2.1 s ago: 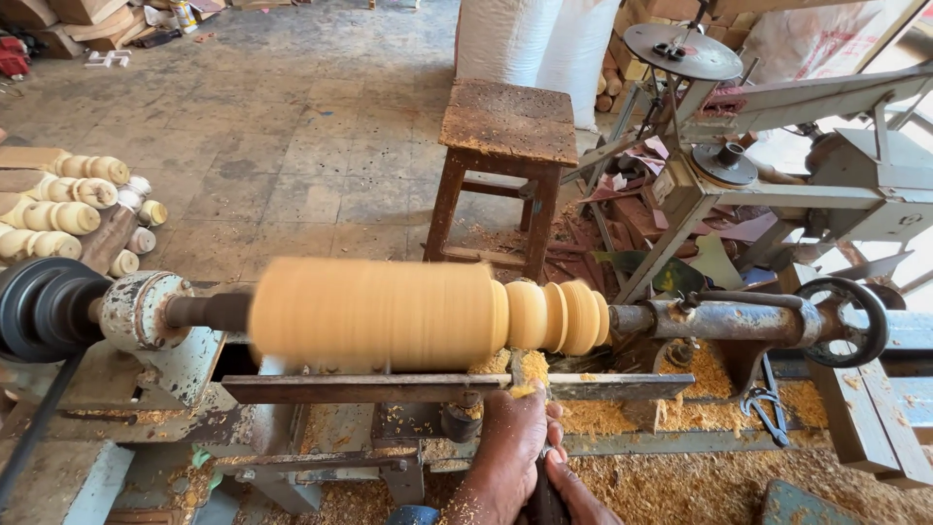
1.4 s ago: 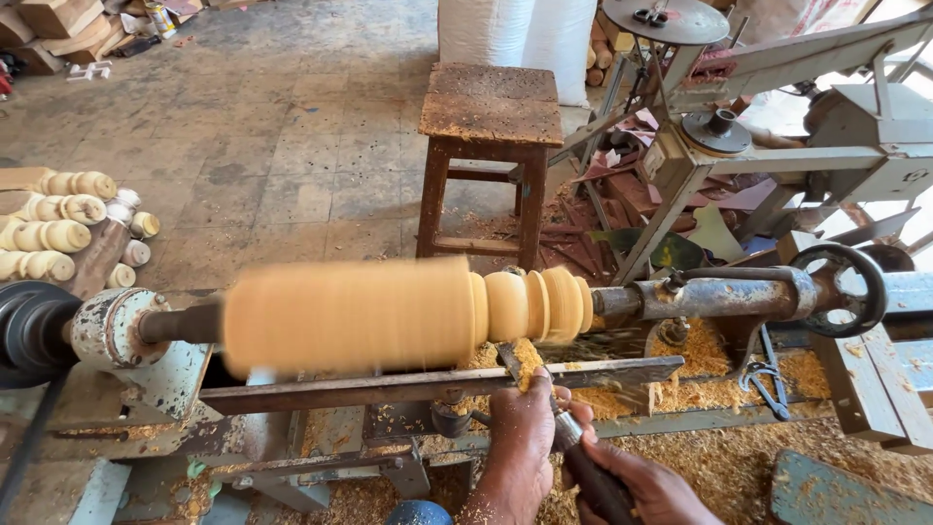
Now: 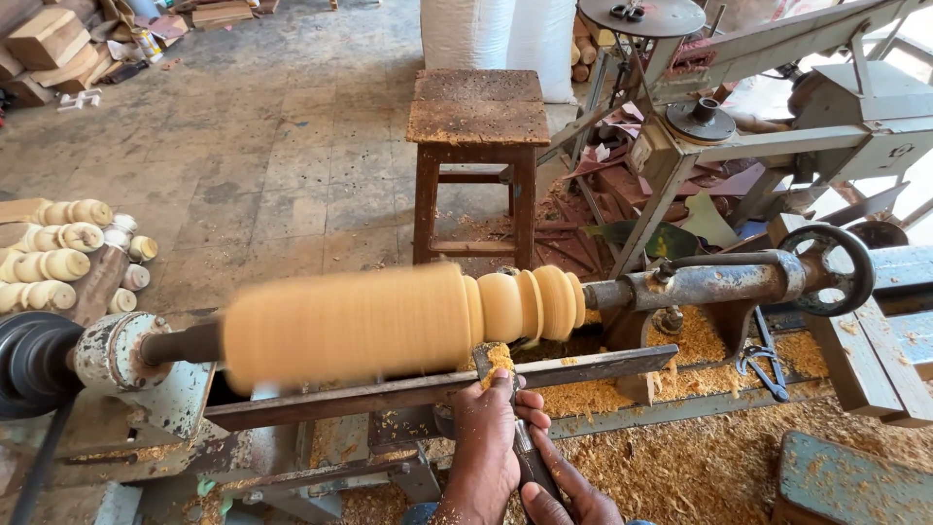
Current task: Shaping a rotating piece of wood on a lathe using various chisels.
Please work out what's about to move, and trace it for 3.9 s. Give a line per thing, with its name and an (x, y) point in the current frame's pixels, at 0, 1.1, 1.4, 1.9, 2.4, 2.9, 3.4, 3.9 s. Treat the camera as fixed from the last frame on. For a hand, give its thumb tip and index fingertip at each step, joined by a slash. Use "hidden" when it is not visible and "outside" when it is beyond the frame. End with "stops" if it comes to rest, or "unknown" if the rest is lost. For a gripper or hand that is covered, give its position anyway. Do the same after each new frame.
wide flat chisel with dark handle: (520, 436) (528, 427) (544, 413) (555, 384) (555, 360) (616, 395) (608, 385) (610, 405)
left hand: (501, 367)/(521, 383) (473, 373)/(492, 377) (481, 371)/(493, 374) (486, 366)/(498, 380) (488, 363)/(498, 378) (551, 364)/(562, 383) (540, 359)/(553, 381) (548, 361)/(558, 380)
right hand: (532, 483)/(537, 437) (550, 480)/(546, 411) (569, 452)/(551, 391) (589, 411)/(558, 366) (595, 373)/(552, 337) (650, 429)/(630, 371) (640, 419)/(618, 372) (641, 444)/(621, 389)

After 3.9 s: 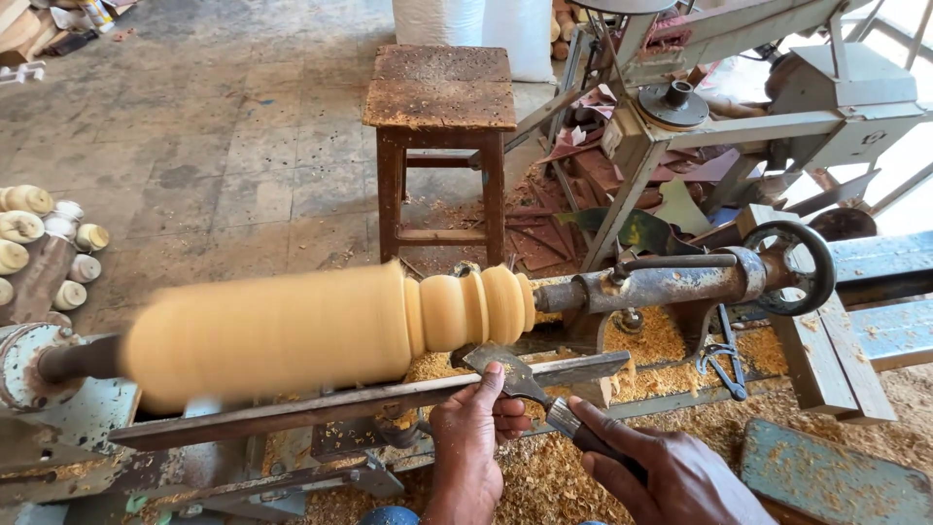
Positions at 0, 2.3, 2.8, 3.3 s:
wide flat chisel with dark handle: (560, 416) (513, 437) (520, 442) (540, 444)
left hand: (496, 367)/(508, 387) (530, 375)/(540, 399) (533, 381)/(543, 407) (523, 371)/(540, 395)

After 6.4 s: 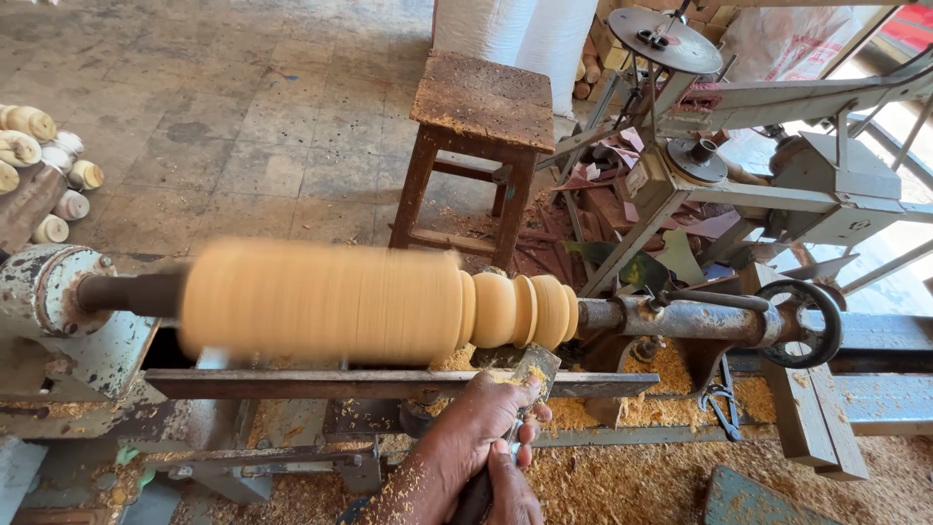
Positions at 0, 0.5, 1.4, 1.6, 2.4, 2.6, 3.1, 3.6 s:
wide flat chisel with dark handle: (509, 433) (525, 440) (568, 436) (570, 425) (594, 401) (595, 387) (595, 368) (604, 377)
left hand: (538, 377)/(542, 403) (538, 377)/(548, 408) (533, 369)/(541, 397) (530, 361)/(535, 390) (532, 359)/(531, 379) (531, 357)/(534, 384) (528, 352)/(546, 384) (539, 353)/(550, 384)

